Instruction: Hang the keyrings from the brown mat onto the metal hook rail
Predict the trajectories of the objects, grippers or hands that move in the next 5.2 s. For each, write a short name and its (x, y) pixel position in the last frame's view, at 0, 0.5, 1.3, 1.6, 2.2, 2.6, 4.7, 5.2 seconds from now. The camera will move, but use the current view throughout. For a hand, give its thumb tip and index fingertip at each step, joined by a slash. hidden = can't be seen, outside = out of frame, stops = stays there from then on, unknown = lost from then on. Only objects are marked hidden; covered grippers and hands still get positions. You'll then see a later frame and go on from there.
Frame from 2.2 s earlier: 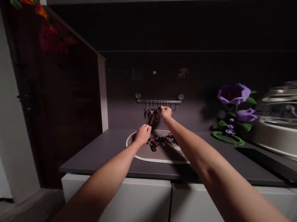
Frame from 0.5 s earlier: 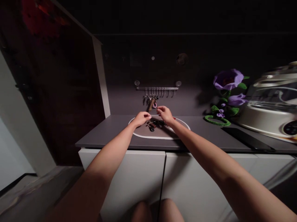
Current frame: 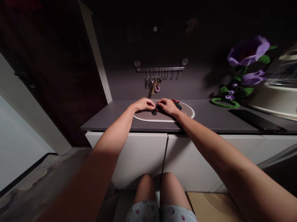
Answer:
small bunch of black keys: (154, 112) (154, 113) (154, 107) (153, 105) (155, 103) (157, 105) hidden (163, 82)
left hand: (155, 109)/(156, 108) (154, 113)/(157, 112) (156, 102)/(154, 102) (155, 98)/(153, 99) (156, 99)/(154, 99) (157, 99)/(155, 99) (154, 99)/(153, 104) (155, 101)/(155, 104)

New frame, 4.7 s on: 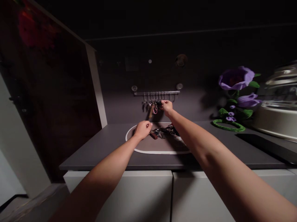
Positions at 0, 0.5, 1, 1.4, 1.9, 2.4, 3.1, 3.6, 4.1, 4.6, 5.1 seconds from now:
key bunch with gray tag: (160, 133) (160, 133) (160, 133) (160, 133) (160, 133) (160, 133) (153, 131) (153, 129) (155, 130) (156, 130) (157, 129)
left hand: (152, 124)/(151, 128) (153, 125)/(153, 129) (155, 128)/(156, 130) (155, 130)/(156, 131) (155, 130)/(155, 131) (153, 126)/(154, 128) (151, 120)/(151, 122) (148, 118)/(149, 120) (150, 119)/(150, 121) (152, 119)/(152, 121) (154, 120)/(154, 121)

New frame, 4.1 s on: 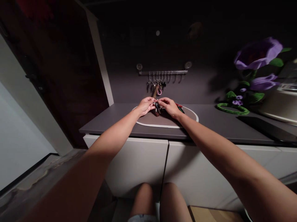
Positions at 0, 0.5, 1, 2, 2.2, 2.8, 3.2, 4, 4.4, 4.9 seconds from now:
key bunch with gray tag: (158, 107) (158, 106) (160, 106) (168, 90) (171, 88) (170, 88) stops
left hand: (154, 98)/(154, 100) (156, 98)/(156, 100) (158, 100)/(158, 101) (158, 102)/(159, 105) (158, 102)/(159, 106) (157, 102)/(158, 105) (156, 102)/(158, 105) (156, 105)/(157, 106) (155, 107)/(157, 108) (156, 108)/(157, 109)
right hand: (159, 101)/(158, 102) (159, 101)/(159, 102) (161, 99)/(161, 100) (170, 80)/(171, 84) (173, 77)/(173, 80) (172, 78)/(170, 81) (171, 82)/(170, 83) (164, 98)/(162, 95) (162, 107)/(161, 108) (162, 108)/(160, 109)

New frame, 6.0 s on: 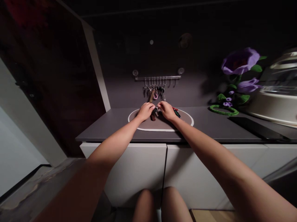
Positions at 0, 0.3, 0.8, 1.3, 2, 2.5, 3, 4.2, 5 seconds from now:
keyring with brown leather strap: (154, 114) (154, 114) (152, 113) (153, 113) (172, 97) (173, 89) (170, 93) (174, 93) (174, 93)
left hand: (154, 107)/(156, 108) (155, 106)/(156, 108) (153, 102)/(154, 104) (154, 102)/(154, 103) (164, 89)/(165, 90) (161, 96)/(162, 98) (161, 97)/(163, 99) (169, 104)/(170, 103) (169, 109)/(170, 108)
right hand: (159, 105)/(157, 107) (158, 103)/(157, 106) (157, 103)/(158, 104) (156, 104)/(157, 104) (171, 89)/(171, 91) (172, 82)/(171, 85) (169, 83)/(167, 87) (174, 99)/(173, 100) (171, 112)/(172, 110)

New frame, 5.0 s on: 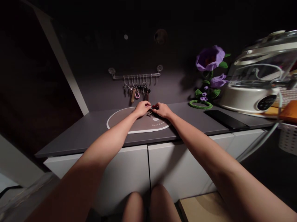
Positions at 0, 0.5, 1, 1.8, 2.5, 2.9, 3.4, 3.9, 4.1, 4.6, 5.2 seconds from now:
key bunch with green fob: (153, 112) (152, 110) (153, 107) (153, 104) (151, 103) (151, 102) (149, 105) (151, 107) (151, 107) (152, 102) (154, 88)
left hand: (151, 107)/(152, 106) (151, 106)/(153, 104) (151, 105)/(152, 103) (151, 98)/(150, 99) (147, 95)/(147, 96) (147, 94)/(146, 95) (147, 94)/(148, 95) (151, 96)/(151, 96) (152, 96)/(151, 96) (146, 92)/(148, 94) (144, 96)/(144, 96)
right hand: (152, 110)/(154, 108) (155, 104)/(155, 103) (156, 100)/(155, 99) (159, 97)/(157, 97) (156, 96)/(155, 95) (156, 97)/(155, 97) (153, 102)/(152, 99) (152, 99)/(152, 99) (153, 98)/(153, 99) (154, 91)/(155, 94) (155, 78)/(156, 82)

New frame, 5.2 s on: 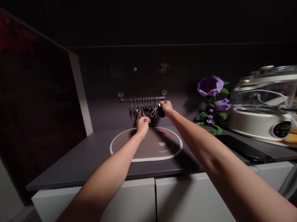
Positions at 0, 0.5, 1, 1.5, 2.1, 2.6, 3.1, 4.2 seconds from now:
keyring with red tag: (161, 131) (161, 131) (161, 131) (161, 131) (161, 131) (157, 132) (156, 132) (158, 125)
left hand: (149, 118)/(149, 119) (148, 119)/(149, 119) (149, 120)/(150, 120) (152, 124)/(153, 123) (153, 131)/(154, 130) (154, 132)/(154, 130) (154, 130)/(155, 129) (155, 121)/(154, 121)
right hand: (159, 102)/(160, 105) (159, 104)/(159, 106) (160, 106)/(159, 107) (160, 119)/(159, 119) (157, 130)/(156, 130) (157, 130)/(156, 130) (155, 128)/(155, 129) (156, 121)/(157, 122)

